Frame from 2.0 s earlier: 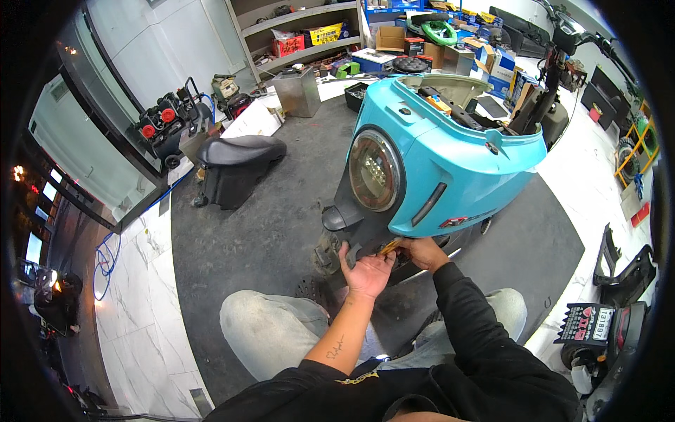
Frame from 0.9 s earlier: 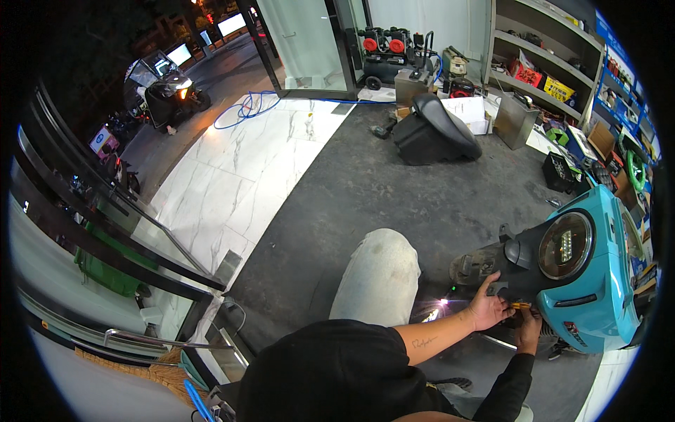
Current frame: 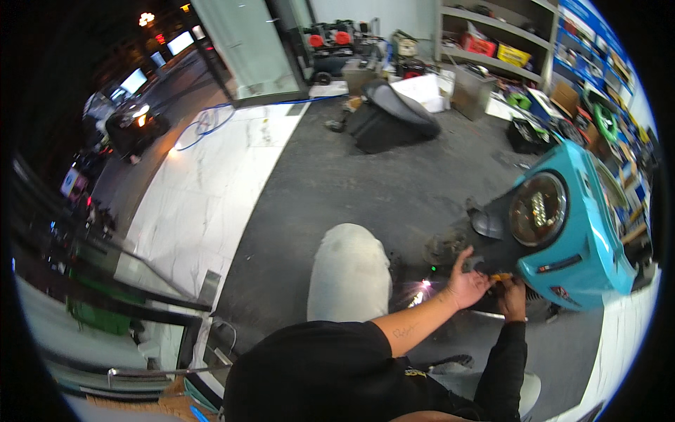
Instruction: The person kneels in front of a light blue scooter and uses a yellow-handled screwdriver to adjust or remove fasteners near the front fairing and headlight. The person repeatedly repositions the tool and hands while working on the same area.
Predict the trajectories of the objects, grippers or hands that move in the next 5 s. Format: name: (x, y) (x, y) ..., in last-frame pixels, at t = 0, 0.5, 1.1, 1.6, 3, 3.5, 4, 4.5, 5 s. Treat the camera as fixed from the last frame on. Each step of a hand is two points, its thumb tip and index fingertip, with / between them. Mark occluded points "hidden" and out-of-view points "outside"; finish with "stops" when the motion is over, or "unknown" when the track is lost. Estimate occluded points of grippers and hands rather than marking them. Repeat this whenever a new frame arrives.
left hand: (468, 250)/(485, 262) (463, 249)/(485, 260) (455, 243)/(485, 251) stops
right hand: (502, 276)/(500, 273) (499, 278)/(498, 273) (477, 272)/(474, 270) (484, 278)/(485, 271) (485, 279)/(490, 272) stops

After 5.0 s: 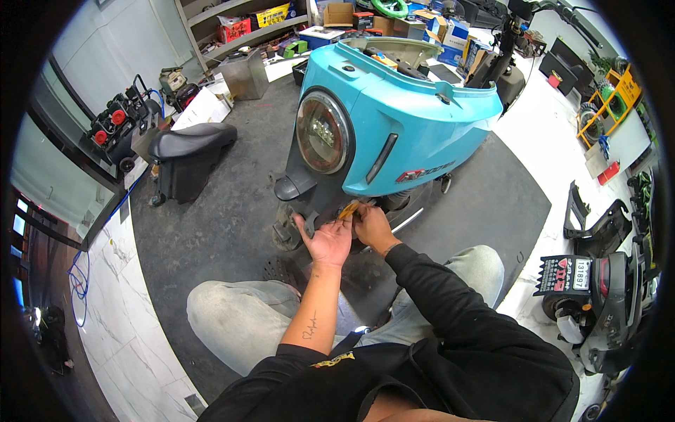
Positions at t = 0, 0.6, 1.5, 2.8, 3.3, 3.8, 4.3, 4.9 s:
small green-handled screwdriver: hidden hidden hidden (242, 204) (257, 211) (258, 213) (260, 214) (255, 217)
left hand: (293, 217)/(331, 202) (293, 217)/(333, 203) (294, 217)/(333, 203) (226, 175)/(238, 168) (243, 175)/(253, 173) (246, 179)/(259, 175) (249, 180)/(263, 175) (243, 183)/(257, 179)
right hand: (355, 218)/(354, 209) (353, 217)/(353, 209) (350, 219)/(352, 216) (341, 193)/(322, 199) (333, 198)/(317, 205) (343, 193)/(323, 200) (342, 193)/(325, 196) (350, 193)/(333, 201)

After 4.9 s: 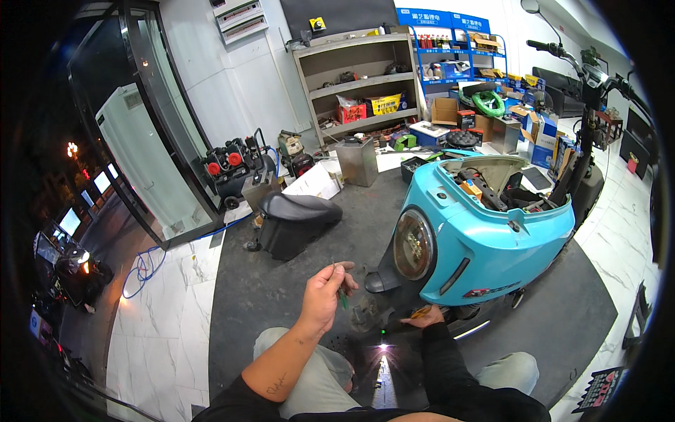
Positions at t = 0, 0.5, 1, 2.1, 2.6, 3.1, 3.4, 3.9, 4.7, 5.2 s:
small green-handled screwdriver: (343, 296) (345, 298) (342, 298) (342, 297) (370, 310) (424, 335) hidden hidden hidden hidden
left hand: (341, 268)/(353, 267) (344, 270)/(357, 270) (339, 269)/(352, 269) (341, 270)/(352, 269) (373, 291)/(377, 295) (422, 326)/(427, 324) (405, 320)/(418, 314) (415, 307)/(430, 304) (418, 308)/(430, 308) (411, 310)/(419, 308)
right hand: (429, 295)/(413, 299) (420, 292)/(412, 295) (410, 303)/(410, 298) (398, 311)/(404, 299) (402, 323)/(409, 312) (431, 345)/(423, 342) (459, 319)/(456, 311) (454, 307)/(451, 297) (467, 311)/(466, 293) (468, 309)/(467, 293)

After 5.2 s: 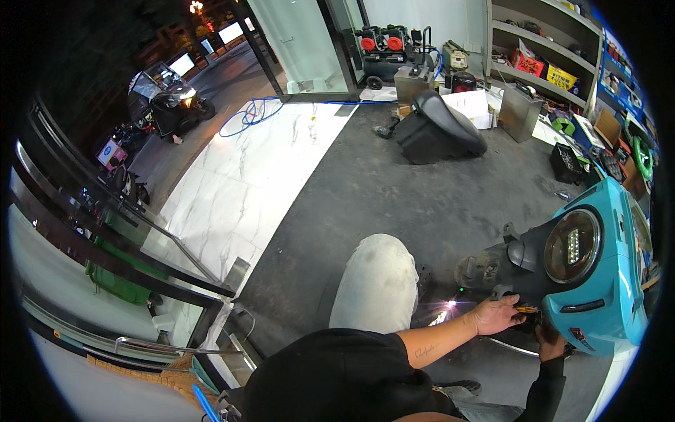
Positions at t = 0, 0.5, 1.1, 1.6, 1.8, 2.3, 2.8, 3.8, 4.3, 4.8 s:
right hand: (539, 330)/(548, 316) (535, 328)/(544, 314) (534, 321)/(542, 310) (534, 319)/(539, 310) (534, 318)/(538, 310) (535, 317)/(539, 309) (536, 318)/(540, 309) (536, 317)/(539, 309) (530, 314)/(535, 306) (516, 315)/(516, 314)

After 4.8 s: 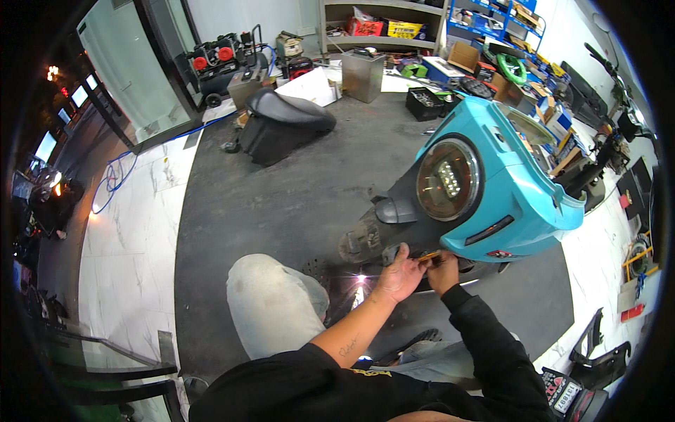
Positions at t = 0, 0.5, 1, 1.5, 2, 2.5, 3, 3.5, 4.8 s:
right hand: (428, 261)/(427, 260) (426, 261)/(427, 256) (422, 264)/(420, 258) (425, 260)/(427, 251) (423, 265)/(426, 258) (441, 257)/(440, 254) stops

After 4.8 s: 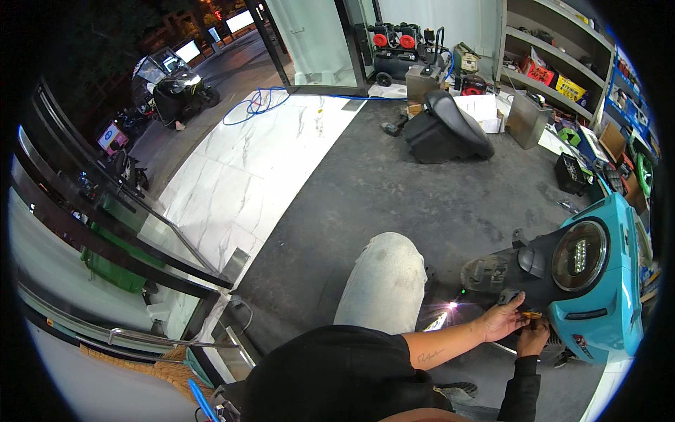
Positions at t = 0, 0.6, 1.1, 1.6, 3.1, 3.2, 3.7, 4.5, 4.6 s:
left hand: (521, 296)/(527, 301) (520, 295)/(527, 300) (520, 296)/(521, 300) (511, 294)/(524, 301) (508, 301)/(516, 303) (508, 306)/(514, 305) (511, 304)/(511, 303) (509, 304)/(499, 308) (509, 306)/(501, 312)
right hand: (529, 322)/(531, 320) (528, 321)/(528, 317) (530, 320)/(530, 320) (524, 319)/(526, 317) (511, 314)/(522, 301) (512, 315)/(524, 300) (513, 312)/(522, 304) (506, 311)/(510, 312) (507, 312)/(511, 313)

